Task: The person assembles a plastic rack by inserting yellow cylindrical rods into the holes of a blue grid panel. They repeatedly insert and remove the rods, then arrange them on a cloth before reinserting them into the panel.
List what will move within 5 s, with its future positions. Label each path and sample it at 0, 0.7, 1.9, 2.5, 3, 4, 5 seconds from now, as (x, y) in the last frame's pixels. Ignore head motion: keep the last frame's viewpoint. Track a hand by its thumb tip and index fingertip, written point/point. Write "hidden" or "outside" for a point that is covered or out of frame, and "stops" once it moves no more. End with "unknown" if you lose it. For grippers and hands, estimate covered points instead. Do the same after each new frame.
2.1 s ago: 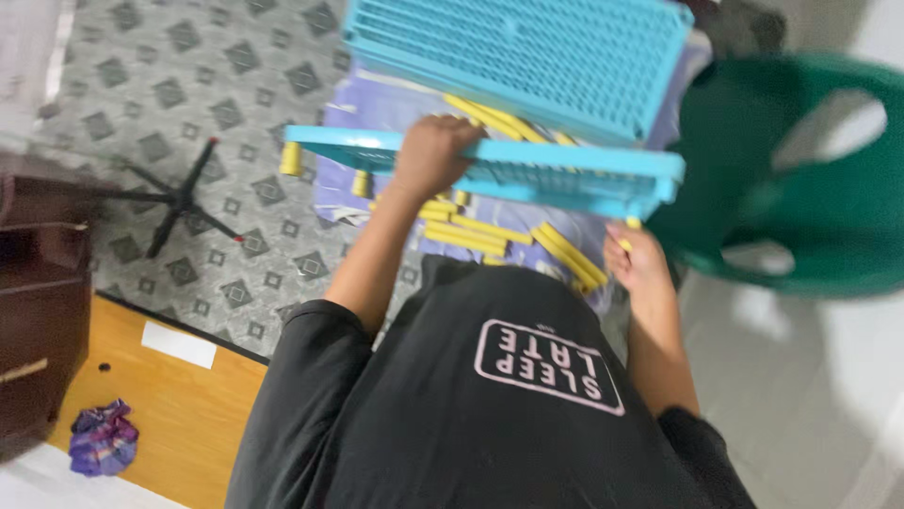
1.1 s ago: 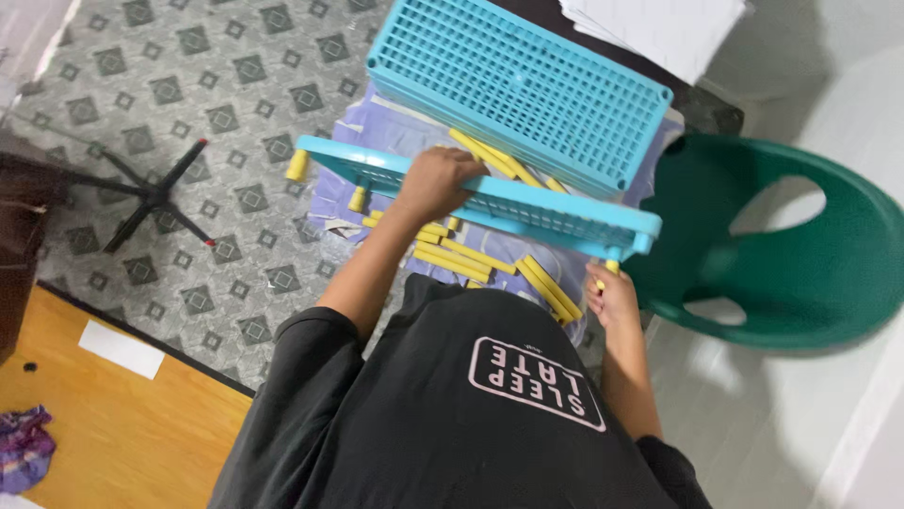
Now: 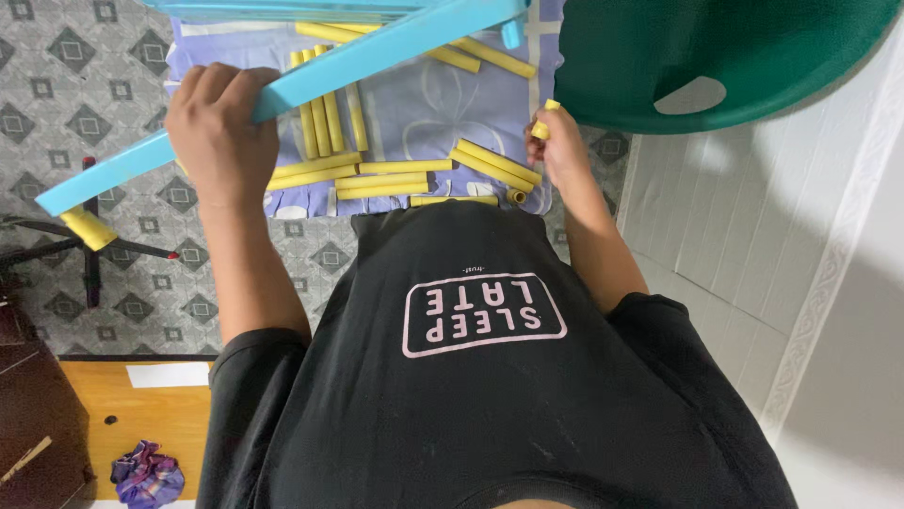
blue plastic grid panel: (304, 82) (298, 105) (306, 147) (331, 153) (338, 154) (328, 152) (332, 162)
short yellow foot peg: (545, 120) (517, 98) hidden hidden (434, 138) stops
short yellow foot peg: (89, 228) (80, 231) (123, 177) (144, 185) (146, 196) (169, 213) hidden
short yellow foot peg: hidden hidden (152, 190) hidden hidden (171, 176) (168, 178)
left hand: (255, 109)/(272, 90) (264, 122)/(277, 105) (339, 163)/(325, 118) (167, 180)/(155, 181) (184, 188)/(188, 197) (188, 211)/(177, 206) (214, 203)/(170, 186)
right hand: (541, 113)/(537, 122) (509, 110)/(527, 93) (429, 148)/(420, 127) (373, 160)/(371, 139) (368, 152)/(365, 147) (369, 154)/(368, 150) (365, 161)/(364, 151)

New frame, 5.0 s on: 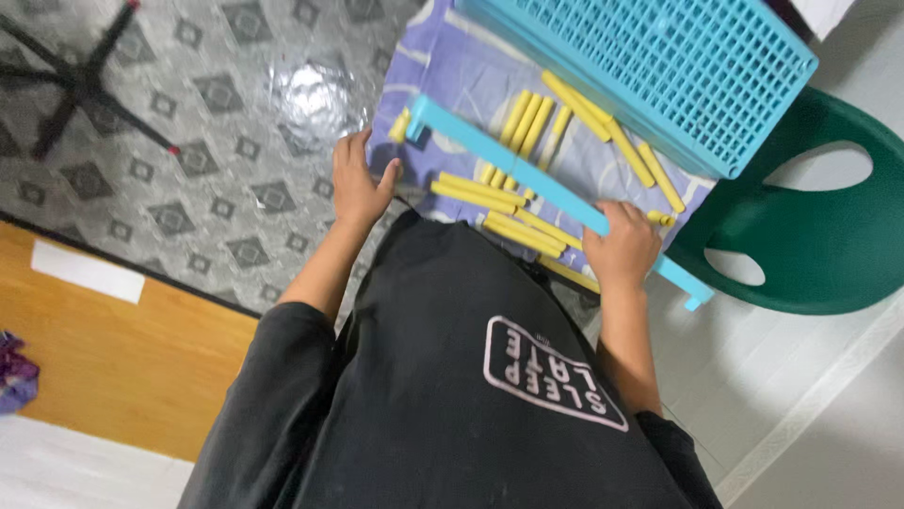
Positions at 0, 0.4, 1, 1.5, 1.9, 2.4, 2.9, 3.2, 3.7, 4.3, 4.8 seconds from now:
blue plastic grid panel: (558, 194) (559, 197) (563, 203) (565, 203) (569, 201) (569, 206) (572, 203) (569, 203) (571, 207) (663, 196) (661, 213)
short yellow foot peg: (400, 126) hidden hidden hidden hidden hidden hidden hidden hidden (459, 97) (458, 103)
left hand: (398, 163)/(374, 129) (417, 117)/(406, 114) (410, 131)/(408, 130) (419, 129)/(415, 131) (430, 113)/(422, 112) (433, 134)/(429, 132) (437, 123)/(437, 126) (430, 117)/(424, 105) (426, 135)/(427, 131) (460, 108)/(464, 87) (461, 113)/(453, 64)
right hand: (592, 209)/(598, 202) (591, 215)/(598, 209) (598, 223)/(600, 219) (597, 228)/(601, 219) (600, 223)/(605, 219) (600, 224)/(605, 223) (604, 223)/(609, 224) (602, 223)/(606, 224) (604, 228)/(609, 225) (701, 269)/(703, 274) (704, 277)/(703, 287)

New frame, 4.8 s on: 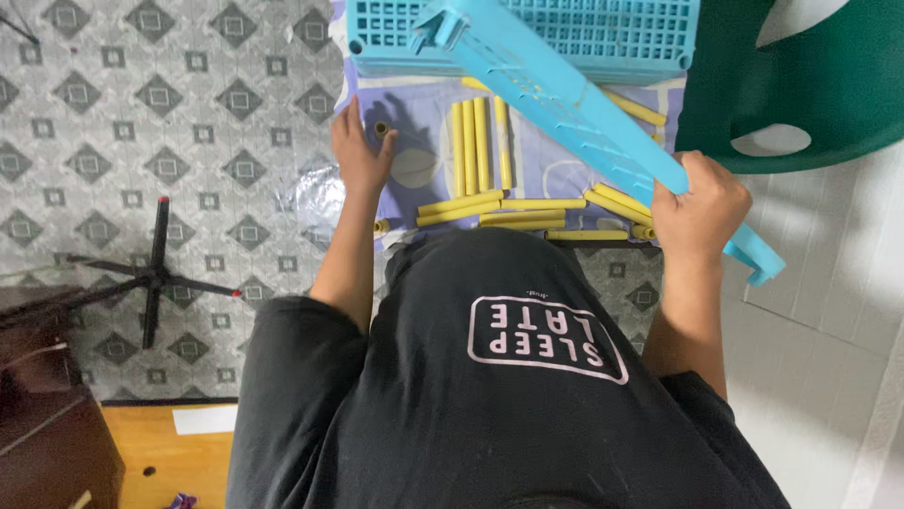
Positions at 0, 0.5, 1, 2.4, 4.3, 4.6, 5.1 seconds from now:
blue plastic grid panel: (593, 127) (580, 119) (575, 149) outside hidden hidden hidden
left hand: (390, 135)/(358, 101) (397, 75)/(388, 60) (404, 94)/(398, 97) (416, 21)/(414, 6) (279, 96)/(259, 73) (363, 211)/(338, 183) (420, 192)/(416, 164)
right hand: (669, 166)/(673, 177) (657, 161)/(676, 182) (646, 176)/(665, 190) (580, 52)/(587, 4) unknown

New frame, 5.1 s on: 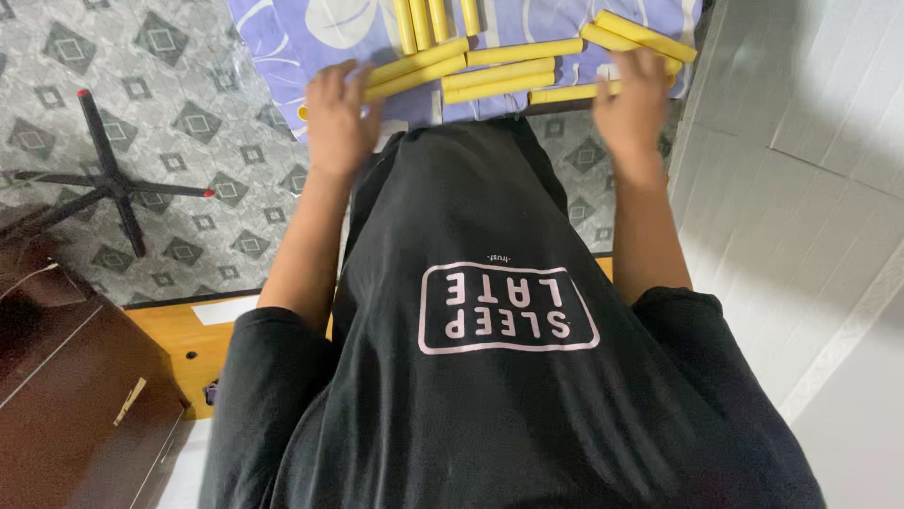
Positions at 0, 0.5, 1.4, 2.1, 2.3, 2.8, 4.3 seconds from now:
long yellow rod: (417, 61) (429, 71) outside outside (379, 8) stops
long yellow rod: (415, 78) (431, 88) (382, 1) (384, 6) (367, 14) stops
long yellow rod: (524, 52) (524, 52) (543, 59) hidden hidden hidden hidden
left hand: (380, 105)/(366, 68) (408, 99)/(403, 68) (407, 33)/outside (400, 21)/outside (402, 28)/outside (394, 53)/(358, 6) (375, 66)/(332, 25)
right hand: (604, 85)/(617, 60) (569, 97)/(565, 83) (508, 107)/(504, 65) (504, 7)/outside outside (455, 44)/(472, 23) outside

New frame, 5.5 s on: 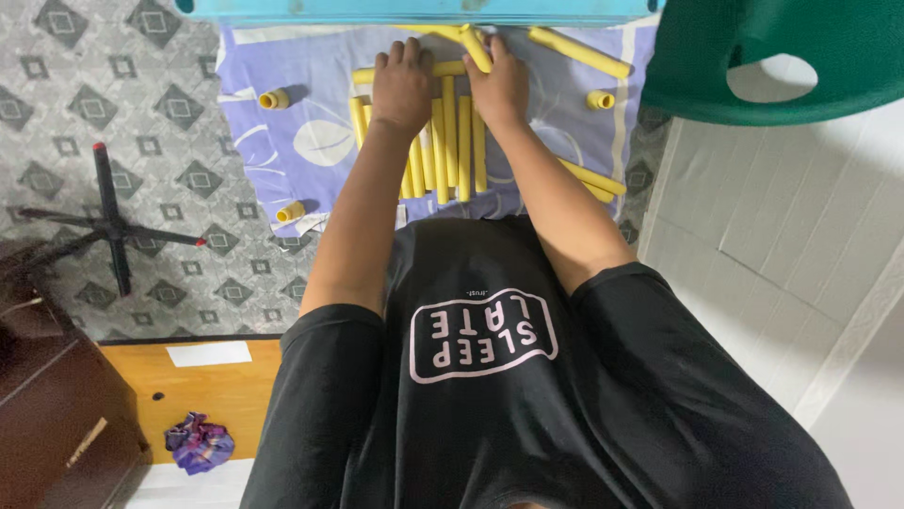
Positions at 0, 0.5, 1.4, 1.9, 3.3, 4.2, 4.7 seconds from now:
long yellow rod: (431, 30) (431, 30) (431, 30) (466, 94) hidden hidden hidden
long yellow rod: (410, 72) (412, 73) (320, 151) (331, 152) (336, 117) stops
long yellow rod: (477, 51) (487, 79) (522, 178) (504, 118) (484, 136) (480, 119) (480, 119)
left hand: (426, 85)/(424, 58) (425, 84)/(427, 62) (326, 146)/(308, 132) (328, 145)/(312, 129) (408, 101)/(390, 55) (415, 116)/(399, 76) (441, 115)/(430, 73)
right hand: (466, 56)/(482, 48) (475, 79)/(487, 85) (499, 156)/(500, 161) (479, 120)/(497, 109) (481, 109)/(491, 99) (469, 108)/(472, 67) (464, 100)/(467, 66)

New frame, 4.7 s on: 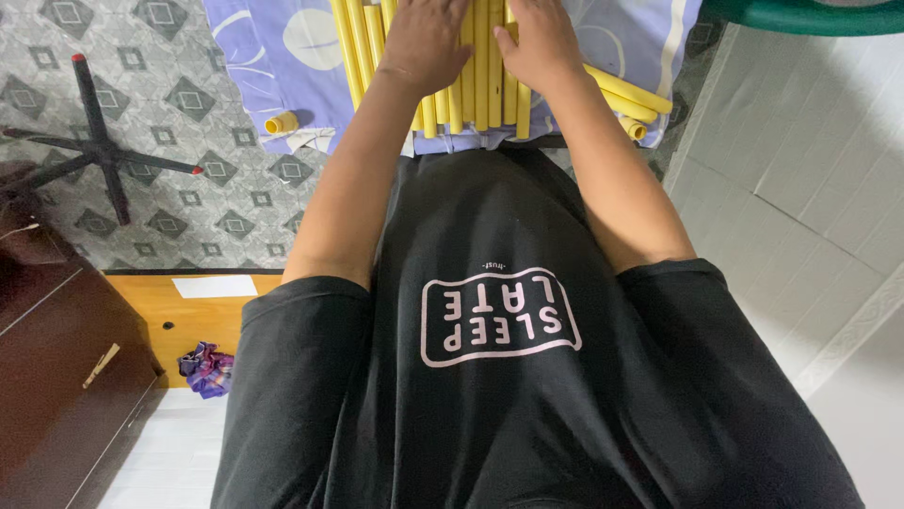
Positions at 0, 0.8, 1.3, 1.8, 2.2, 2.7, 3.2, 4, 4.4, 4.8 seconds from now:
left hand: (470, 49)/outside (384, 48)/outside (377, 75)/(349, 20) (370, 88)/(340, 45) (372, 93)/(340, 52) (363, 108)/(333, 62) (315, 106)/(283, 71) (308, 110)/(290, 86) (343, 117)/(314, 57) (416, 112)/(424, 47)
right hand: (498, 32)/outside outside outside unknown

